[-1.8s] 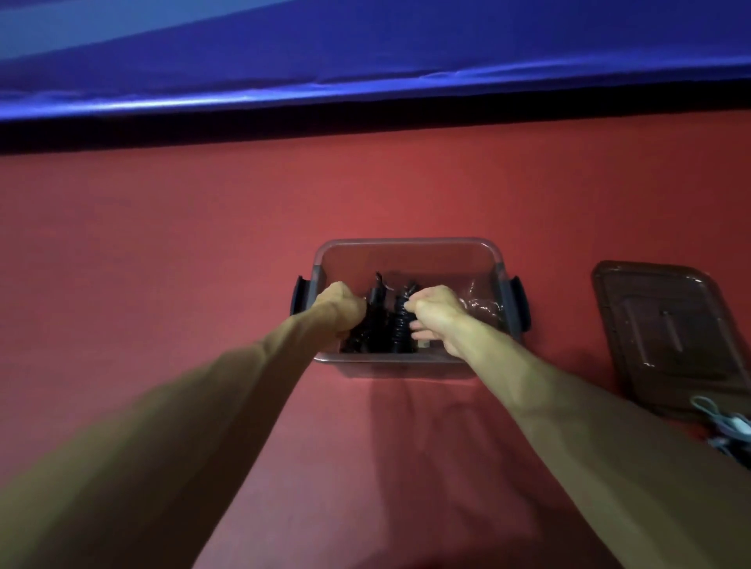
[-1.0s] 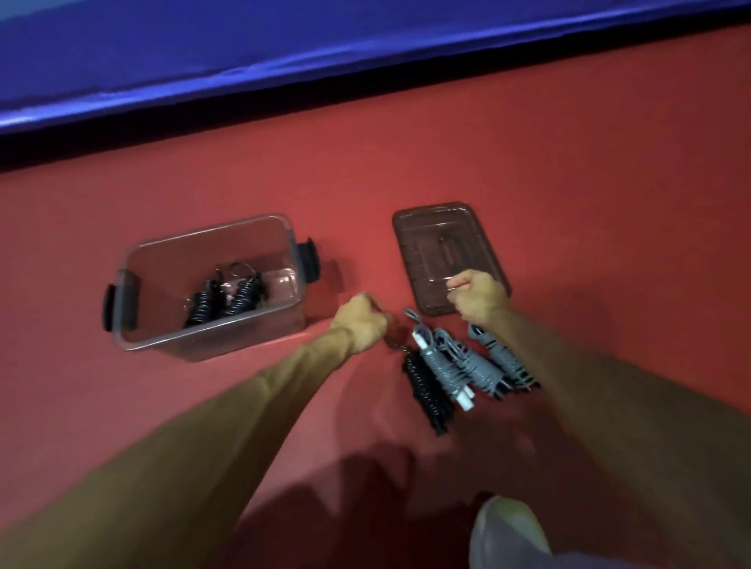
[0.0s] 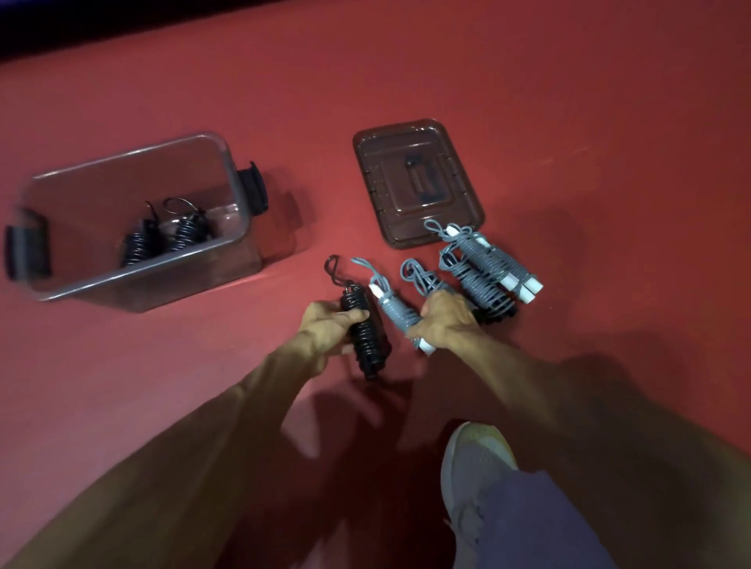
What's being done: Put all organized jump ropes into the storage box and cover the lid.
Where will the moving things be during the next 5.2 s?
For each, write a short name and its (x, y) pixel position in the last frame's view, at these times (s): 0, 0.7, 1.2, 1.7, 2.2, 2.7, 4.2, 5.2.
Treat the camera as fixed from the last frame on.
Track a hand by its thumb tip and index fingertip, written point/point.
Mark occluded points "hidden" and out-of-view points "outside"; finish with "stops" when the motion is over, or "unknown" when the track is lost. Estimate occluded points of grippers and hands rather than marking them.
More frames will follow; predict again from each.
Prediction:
black coiled jump rope: (364, 331) (45, 202) (97, 230) (126, 254) (115, 219) stops
gray jump rope with white handles: (401, 314) (223, 212) (140, 214) (171, 227) stops
gray jump rope with black handles: (432, 285) (432, 285) (432, 285) (432, 285) (432, 285) (461, 299) (213, 283) (128, 237)
gray jump rope with white handles: (507, 265) hidden hidden hidden hidden (490, 244) (275, 226) (221, 213)
left hand: (367, 316)/(365, 314) (12, 160)/(14, 175) (75, 191)/(56, 196) (102, 200)/(108, 218) (244, 196)/(261, 206) (435, 265)/(424, 284) (197, 284)/(197, 281) (170, 195)/(188, 206)
right hand: (397, 342)/(418, 339) (227, 220)/(233, 228) (115, 212)/(132, 219) (181, 212)/(168, 213) (368, 184)/(357, 179) (489, 251)/(496, 251) (244, 246)/(252, 244) (282, 201)/(269, 198)

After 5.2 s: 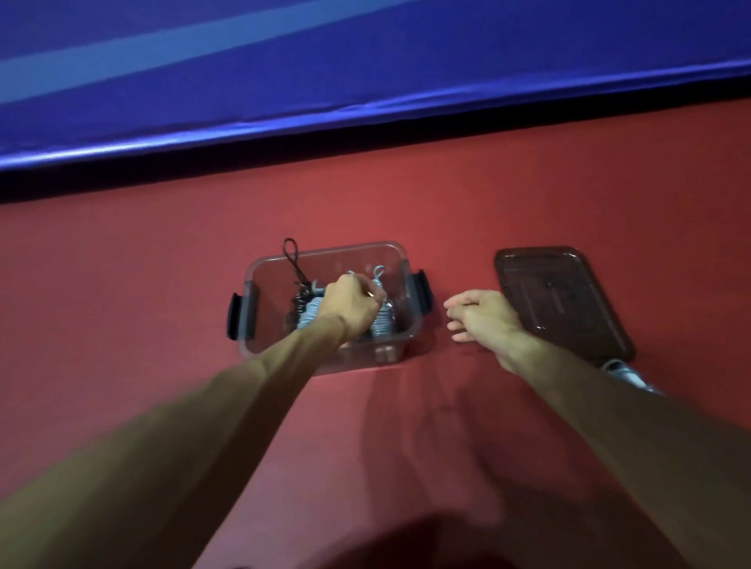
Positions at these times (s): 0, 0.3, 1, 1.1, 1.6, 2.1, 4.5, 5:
gray jump rope with black handles: (644, 439) (644, 439) (624, 442) (607, 454) (487, 411) (309, 319) (331, 309) (331, 309)
gray jump rope with white handles: (631, 377) (631, 389) (630, 416) (619, 428) (515, 417) (361, 320) (370, 319) (370, 319)
translucent dark box lid: (561, 303) (561, 303) (561, 303) (561, 303) (561, 303) (561, 303) (531, 255) (359, 198)
left hand: (372, 295)/(382, 306) (532, 353)/(546, 356) (613, 435)/(622, 438) (605, 431)/(610, 435) (514, 382)/(494, 379) (323, 310)/(327, 307) (450, 309)/(465, 292) (262, 222)/(206, 184)
right hand: (454, 312)/(443, 307) (573, 356)/(566, 349) (620, 420)/(628, 415) (606, 428)/(614, 426) (496, 392)/(502, 395) (350, 305)/(361, 314) (547, 290)/(545, 281) (528, 112)/(494, 105)

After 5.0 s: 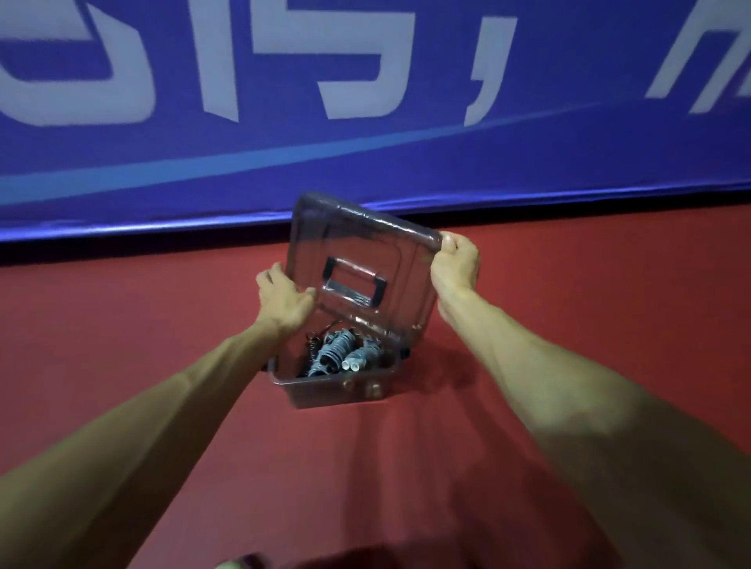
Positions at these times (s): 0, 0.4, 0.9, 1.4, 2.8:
translucent dark box lid: (360, 276) (329, 318) (345, 331) (339, 344) (339, 347)
left hand: (308, 288)/(276, 265) (240, 326)/(233, 333) (277, 334)/(266, 333) (273, 352)/(275, 349) (277, 360)/(269, 350)
right hand: (450, 240)/(435, 234) (406, 249)/(392, 264) (399, 341)/(408, 325) (390, 345)/(400, 331) (391, 346)/(403, 344)

